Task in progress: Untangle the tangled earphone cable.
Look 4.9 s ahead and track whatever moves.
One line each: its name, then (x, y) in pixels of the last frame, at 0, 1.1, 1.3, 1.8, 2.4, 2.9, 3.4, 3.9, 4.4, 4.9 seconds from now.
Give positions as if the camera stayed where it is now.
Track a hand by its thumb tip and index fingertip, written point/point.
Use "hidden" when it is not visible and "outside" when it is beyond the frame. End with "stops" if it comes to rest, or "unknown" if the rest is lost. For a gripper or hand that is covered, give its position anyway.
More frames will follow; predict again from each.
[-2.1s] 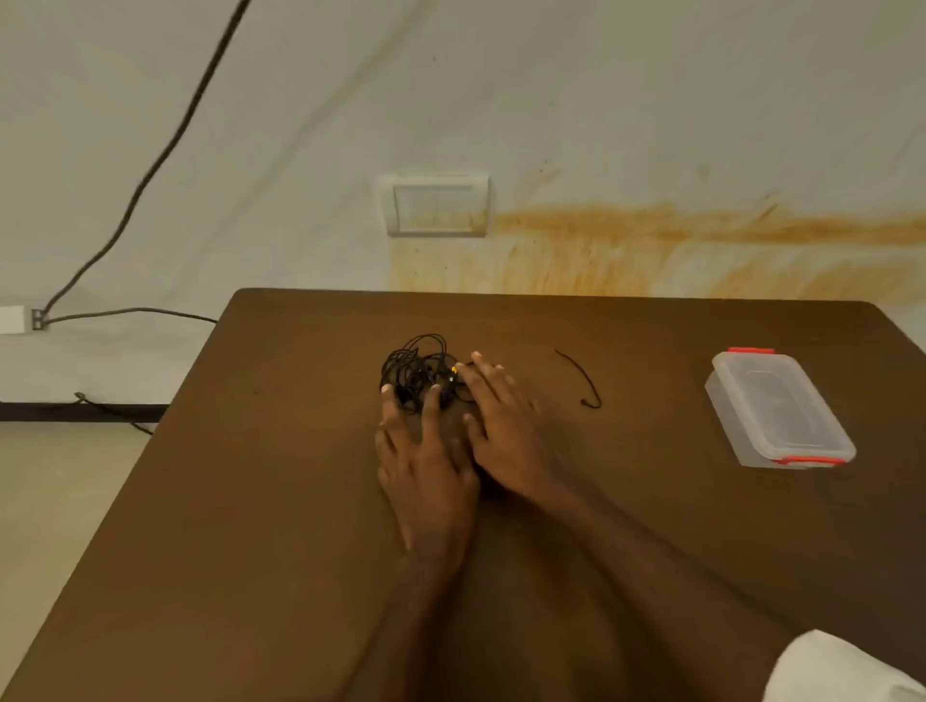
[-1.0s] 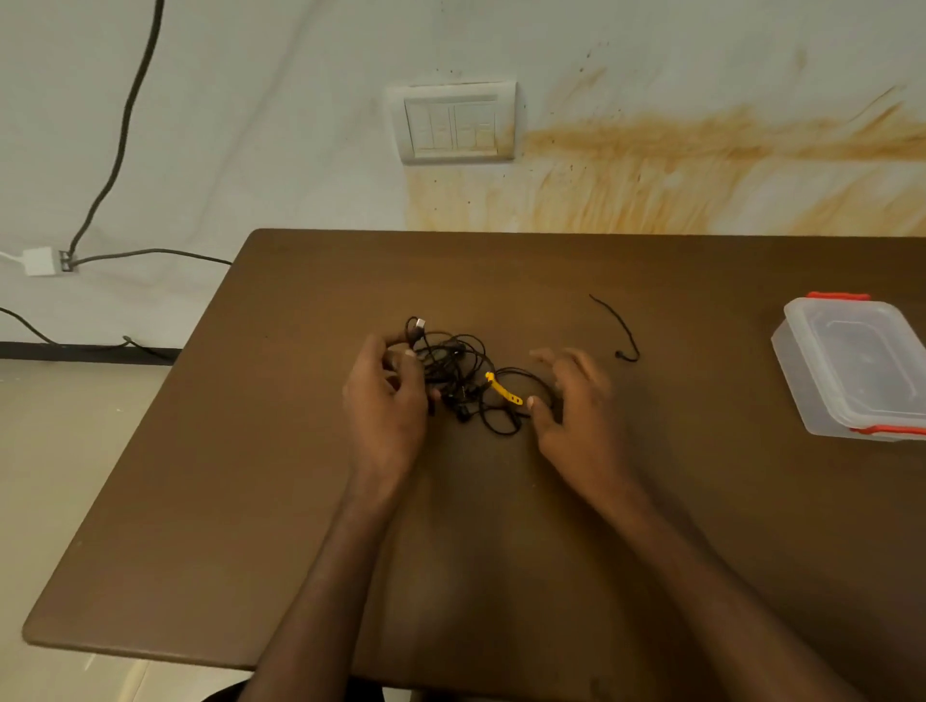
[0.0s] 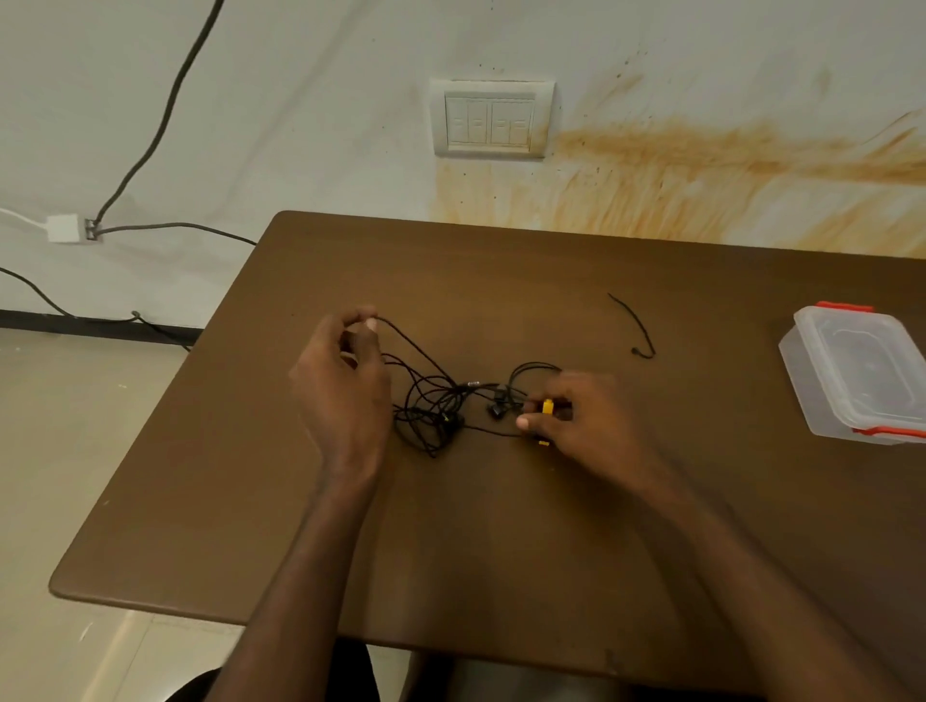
black earphones with yellow tie: (446, 405) (461, 393) (465, 388) (438, 398) (438, 413) (462, 399) (453, 392) (456, 381) (458, 402) (492, 390)
black earphones with audio jack: (454, 405) (476, 402) (480, 399) (456, 400) (444, 421) (478, 401) (470, 388) (474, 386) (471, 409) (514, 387)
left hand: (356, 313)/(370, 320) (422, 336)/(436, 327) (427, 349)/(442, 319) (360, 325)/(355, 305) (419, 348)/(422, 323) (450, 401)/(446, 375) (333, 333)/(339, 307) (446, 392)/(439, 371) (430, 358)/(451, 345) (265, 314)/(300, 333)
right hand: (525, 402)/(532, 404) (553, 365)/(540, 353) (565, 342)/(553, 323) (546, 375)/(541, 375) (476, 354)/(468, 341) (558, 313)/(533, 317) (646, 330)/(631, 303) (509, 382)/(498, 342) (487, 374)/(471, 350) (565, 339)/(563, 349)

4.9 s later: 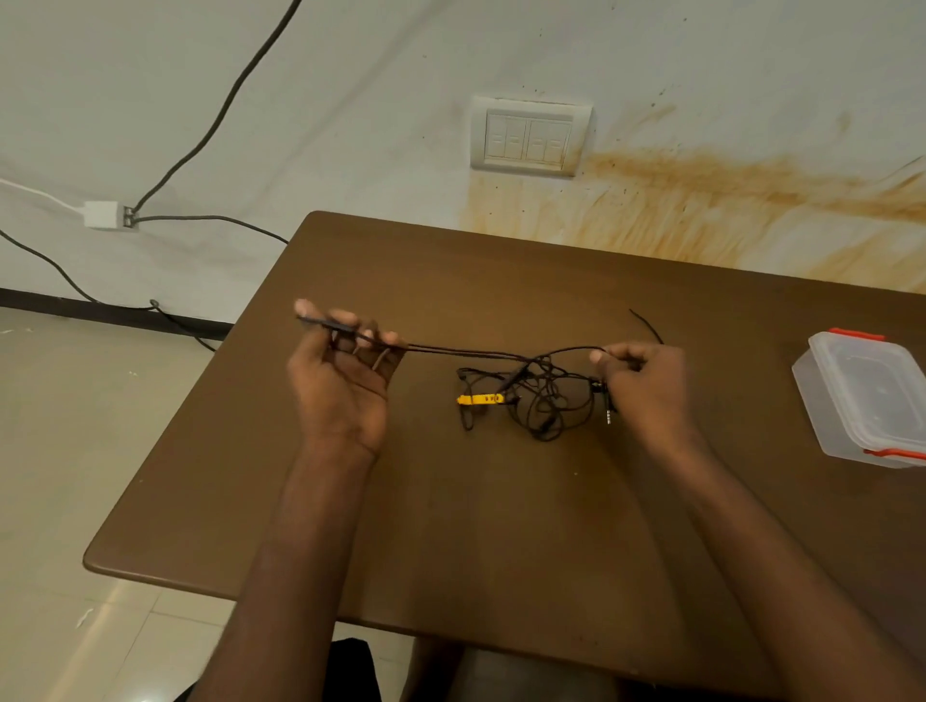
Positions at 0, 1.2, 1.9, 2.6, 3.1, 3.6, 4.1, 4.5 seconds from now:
black earphones with yellow tie: (528, 392) (514, 387) (503, 427) (466, 365) (482, 387) (490, 390) (484, 374) (506, 405)
black earphones with audio jack: (550, 391) (540, 381) (524, 437) (583, 366) (583, 404) (568, 420) (551, 400) (579, 411)
left hand: (318, 307)/(353, 327) (486, 397)/(488, 376) (463, 370)/(478, 361) (332, 338)/(356, 329) (439, 362)/(440, 332) (484, 372)/(494, 373) (387, 319)/(413, 317) (415, 387)/(408, 345)
right hand: (595, 349)/(593, 358) (600, 401)/(595, 366) (525, 429)/(512, 416) (698, 330)/(696, 326) (597, 368)/(597, 356) (576, 382)/(545, 345) (570, 354)/(555, 346) (641, 328)/(636, 312)

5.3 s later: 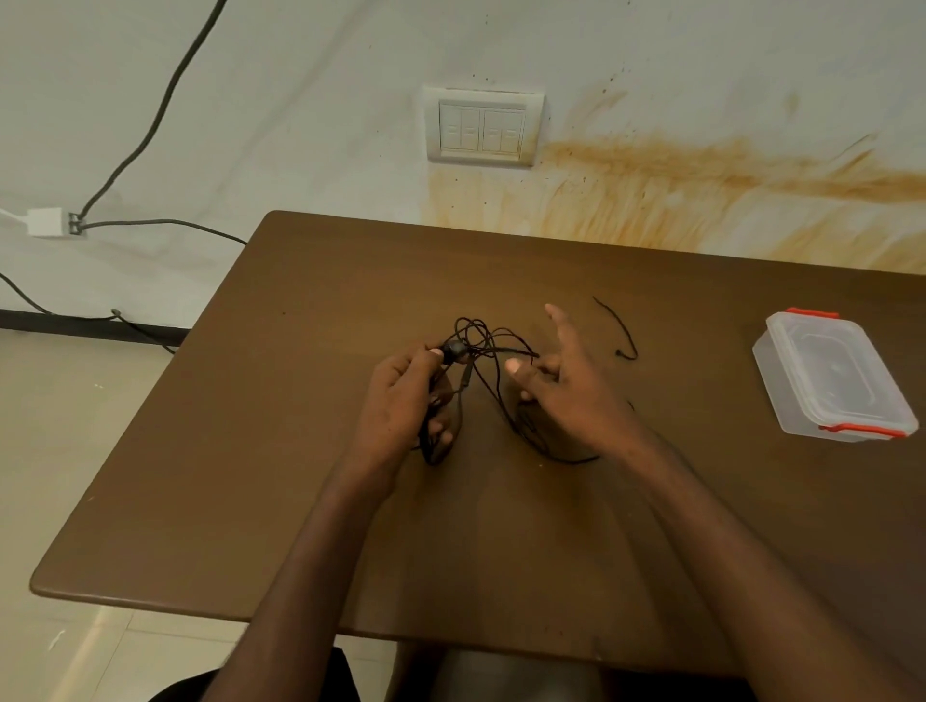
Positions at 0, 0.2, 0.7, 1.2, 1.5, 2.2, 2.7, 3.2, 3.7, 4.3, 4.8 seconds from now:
black earphones with yellow tie: (454, 369) (439, 370) (388, 381) (362, 367) (368, 390) (410, 372) (412, 382) (435, 389) (451, 385) (449, 384) (442, 403)
black earphones with audio jack: (509, 394) (493, 389) (469, 418) (450, 389) (462, 350) (461, 376) (470, 352) (495, 384) (509, 390) (502, 387) (479, 397)
left hand: (435, 353)/(456, 376) (426, 343)/(455, 360) (361, 339)/(390, 349) (337, 326)/(362, 321) (314, 349)/(340, 347) (390, 322)/(420, 299) (343, 331)/(349, 332) (365, 339)/(373, 324) (489, 431)/(496, 391) (411, 325)/(433, 332) (429, 337)/(437, 330)
right hand: (500, 356)/(549, 297) (476, 378)/(528, 323) (530, 346)/(531, 354) (505, 416)/(509, 410) (582, 339)/(578, 337) (502, 353)/(482, 318) (545, 320)/(531, 318) (559, 313)/(553, 315) (541, 324)/(527, 326) (581, 374)/(566, 374) (479, 372)/(471, 351)

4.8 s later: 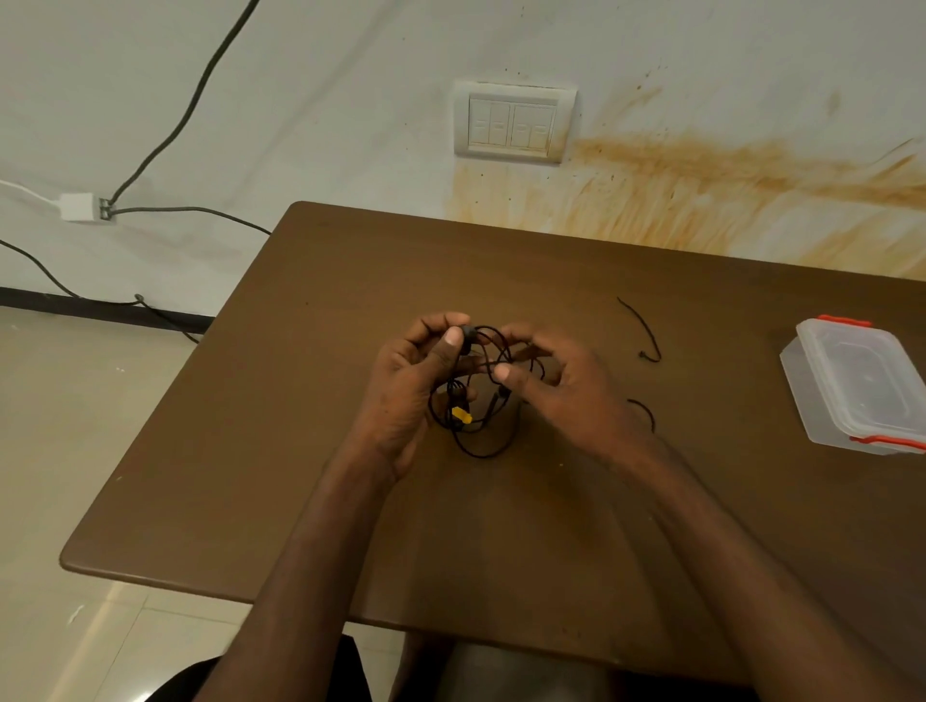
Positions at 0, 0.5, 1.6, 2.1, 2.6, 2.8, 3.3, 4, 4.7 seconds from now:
black earphones with yellow tie: (466, 398) (506, 417) (401, 384) (381, 390) (337, 386) (343, 385) (359, 361) (380, 369) (405, 387)
black earphones with audio jack: (503, 394) (536, 414) (502, 393) (467, 411) (482, 368) (488, 354) (526, 340) (532, 369) (533, 344)
left hand: (457, 332)/(464, 325) (487, 352)/(461, 332) (296, 336)/(311, 321) (303, 318)/(311, 295) (249, 336)/(247, 314) (272, 335)/(280, 324) (493, 361)/(475, 308) (491, 368)/(494, 378) (373, 322)/(393, 339)
right hand: (504, 369)/(497, 347) (528, 341)/(520, 343) (639, 347)/(636, 317) (530, 396)/(495, 372) (596, 350)/(586, 347) (628, 332)/(615, 329) (587, 311)/(573, 300) (547, 345)/(572, 313) (669, 322)/(659, 313)

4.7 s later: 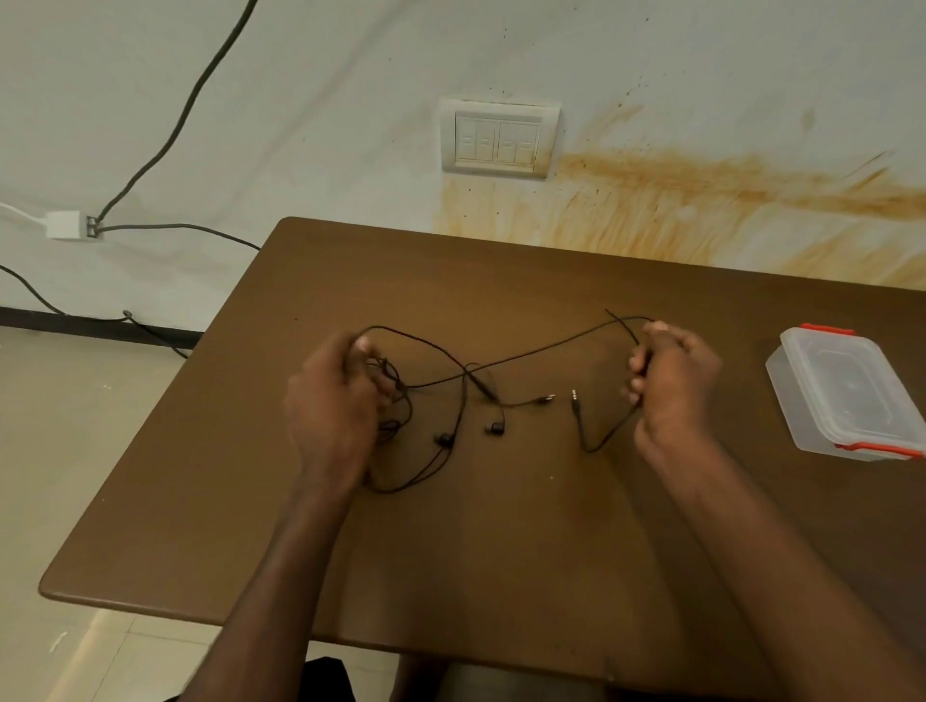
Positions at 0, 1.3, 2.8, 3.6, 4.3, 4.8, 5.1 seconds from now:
black earphones with yellow tie: (394, 402) (375, 405) (375, 389) (396, 389) (368, 398) (319, 399) (329, 403)
black earphones with audio jack: (521, 358) (464, 420) (541, 411) (554, 339) (610, 379) (565, 410) (576, 411)
left hand: (361, 338)/(381, 354) (332, 355)/(341, 345) (328, 363)/(311, 363) (407, 399)/(374, 396) (346, 412)/(303, 398) (453, 417)/(432, 405) (436, 409)/(452, 390)
right hand: (654, 334)/(645, 325) (483, 430)/(491, 428) (608, 386)/(617, 379) (593, 344)/(591, 333) (691, 344)/(686, 334) (541, 386)/(562, 388) (468, 413)/(468, 393)

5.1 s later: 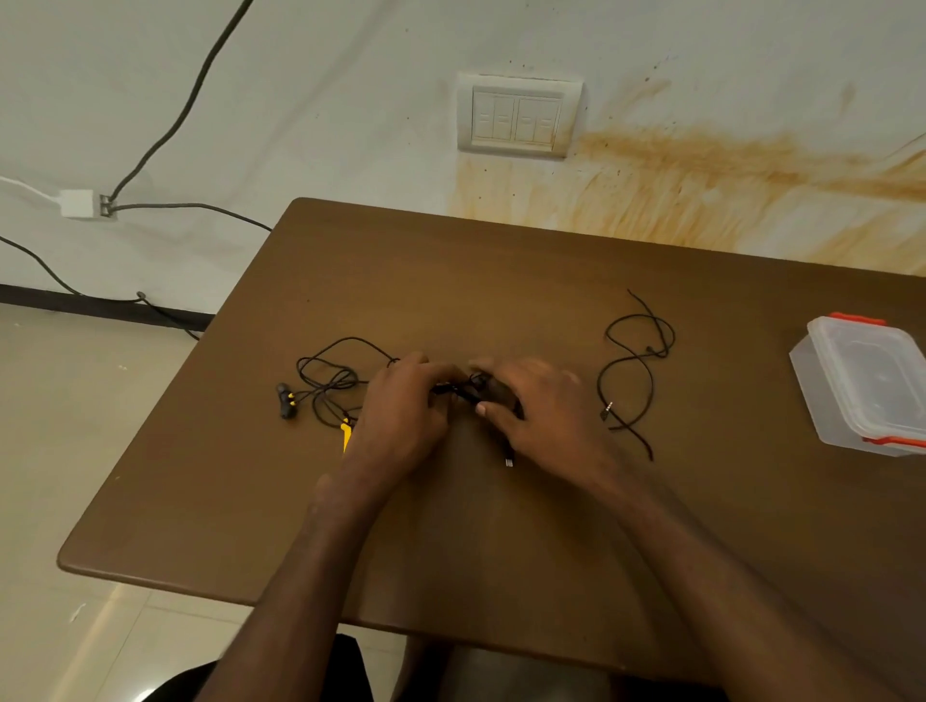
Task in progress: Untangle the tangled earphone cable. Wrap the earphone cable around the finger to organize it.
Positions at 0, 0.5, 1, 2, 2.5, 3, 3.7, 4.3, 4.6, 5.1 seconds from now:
black earphones with yellow tie: (342, 385) (363, 384) (378, 391) (373, 392) (340, 392) (400, 371) (484, 313) (497, 320) stops
black earphones with audio jack: (593, 398) (576, 404) (580, 414) (563, 415) (608, 413) (622, 414) (634, 422) (628, 392) (641, 393) (717, 421)
left hand: (449, 393)/(466, 374) (484, 373)/(485, 361) (499, 374)/(502, 366) (494, 364)/(488, 346) (458, 381)/(450, 358) (445, 383)/(426, 353) (527, 328)/(518, 298) (454, 368)/(464, 381) (509, 389)/(536, 364) (699, 446)/(709, 430)
right hand: (482, 398)/(482, 378) (554, 329)/(539, 329) (507, 369)/(512, 364) (518, 350)/(500, 357) (584, 362)/(584, 376) (604, 402)/(616, 401) (603, 389)/(593, 388) (640, 372)/(635, 340) (684, 348)/(679, 332) (781, 320)/(764, 304)

